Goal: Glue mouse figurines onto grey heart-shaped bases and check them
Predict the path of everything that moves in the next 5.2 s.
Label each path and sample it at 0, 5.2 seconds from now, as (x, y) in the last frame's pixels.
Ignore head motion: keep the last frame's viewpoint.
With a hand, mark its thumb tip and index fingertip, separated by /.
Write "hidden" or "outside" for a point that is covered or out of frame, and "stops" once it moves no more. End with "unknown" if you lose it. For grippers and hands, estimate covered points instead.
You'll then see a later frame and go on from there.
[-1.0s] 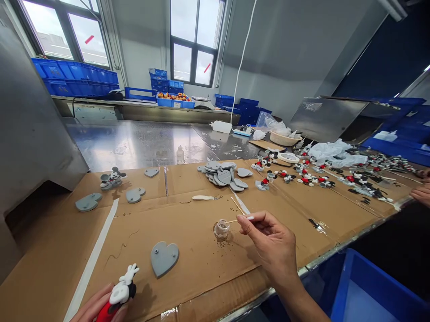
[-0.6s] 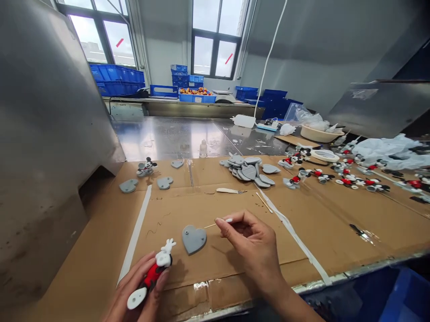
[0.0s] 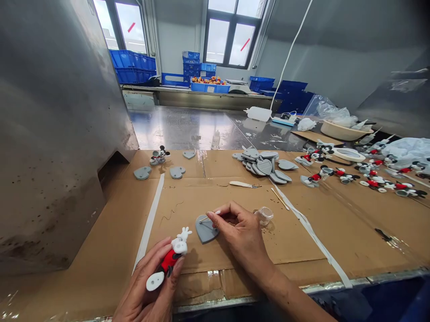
thin wooden glue stick: (210, 217) (292, 202)

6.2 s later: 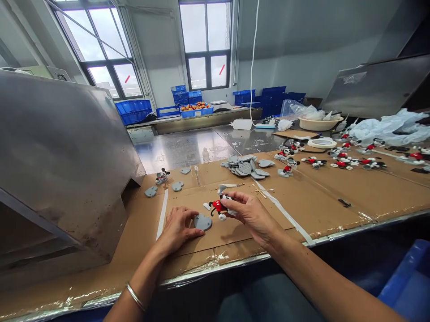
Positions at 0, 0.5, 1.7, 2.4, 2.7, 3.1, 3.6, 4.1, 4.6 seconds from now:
mouse figurine with red shorts: (220, 206) (225, 200) (209, 217) (209, 222) stops
grey heart-shaped base: (202, 223) (202, 225) (208, 235) stops
left hand: (204, 230)/(201, 215) (210, 227)/(192, 221) (210, 224)/(209, 221) (208, 227)/(206, 221) (208, 230)/(207, 224) (208, 230)/(207, 225) stops
right hand: (219, 199)/(220, 197) (226, 194)/(227, 191) (209, 218)/(203, 206) (216, 230)/(216, 227) (215, 235)/(219, 228) (217, 228)/(214, 224) (218, 229)/(214, 226) (216, 229)/(213, 226) (218, 226)/(213, 225)

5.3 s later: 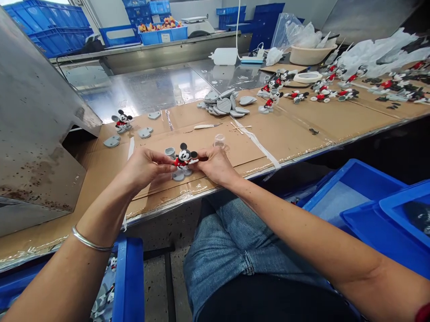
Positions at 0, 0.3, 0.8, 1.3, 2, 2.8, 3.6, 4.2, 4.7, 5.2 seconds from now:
left hand: (181, 170)/(178, 166) (179, 168)/(178, 164) (178, 169)/(177, 164) (177, 170)/(177, 169) (178, 170)/(181, 171) (176, 171)/(177, 175) (173, 172)/(175, 171) (176, 173)/(176, 170) (177, 176)/(174, 168) (179, 172)/(170, 164)
right hand: (188, 165)/(186, 164) (187, 164)/(185, 163) (186, 167)/(184, 163) (187, 166)/(184, 163) (191, 166)/(189, 167) (191, 165)/(191, 168) (192, 164)/(192, 167) (192, 164)/(192, 168) (193, 164)/(191, 166) (197, 162)/(191, 161)

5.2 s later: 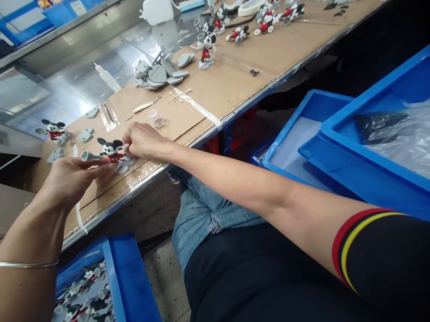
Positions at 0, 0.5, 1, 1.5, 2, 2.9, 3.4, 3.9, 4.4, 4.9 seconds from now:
mouse figurine with red shorts: (111, 153) (114, 156) (115, 158) (115, 160) (119, 160) stops
left hand: (119, 166)/(110, 161) (116, 169)/(115, 165) (115, 167)/(111, 166) (118, 170)/(114, 166) (117, 169)/(121, 170) (117, 161)/(121, 165) (108, 157)/(113, 159) (112, 161)/(119, 162) (114, 166)/(117, 169) (115, 167)/(117, 171)
right hand: (133, 149)/(127, 150) (135, 151)/(132, 154) (138, 151)/(136, 154) (138, 151)/(136, 155) (133, 153)/(132, 157) (126, 157)/(128, 154) (128, 157)/(133, 157) (131, 158)/(131, 159) (130, 157)/(130, 158) (125, 158)/(135, 156)

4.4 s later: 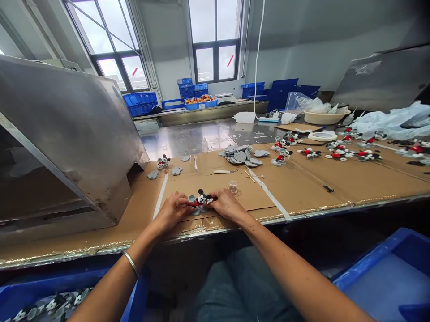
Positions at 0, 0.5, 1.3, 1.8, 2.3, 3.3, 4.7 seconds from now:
right hand: (206, 204)/(204, 204) (202, 202)/(207, 204) (202, 202)/(208, 205) (204, 203)/(207, 204) (202, 208)/(206, 207) (199, 202)/(200, 203) (202, 199)/(203, 195)

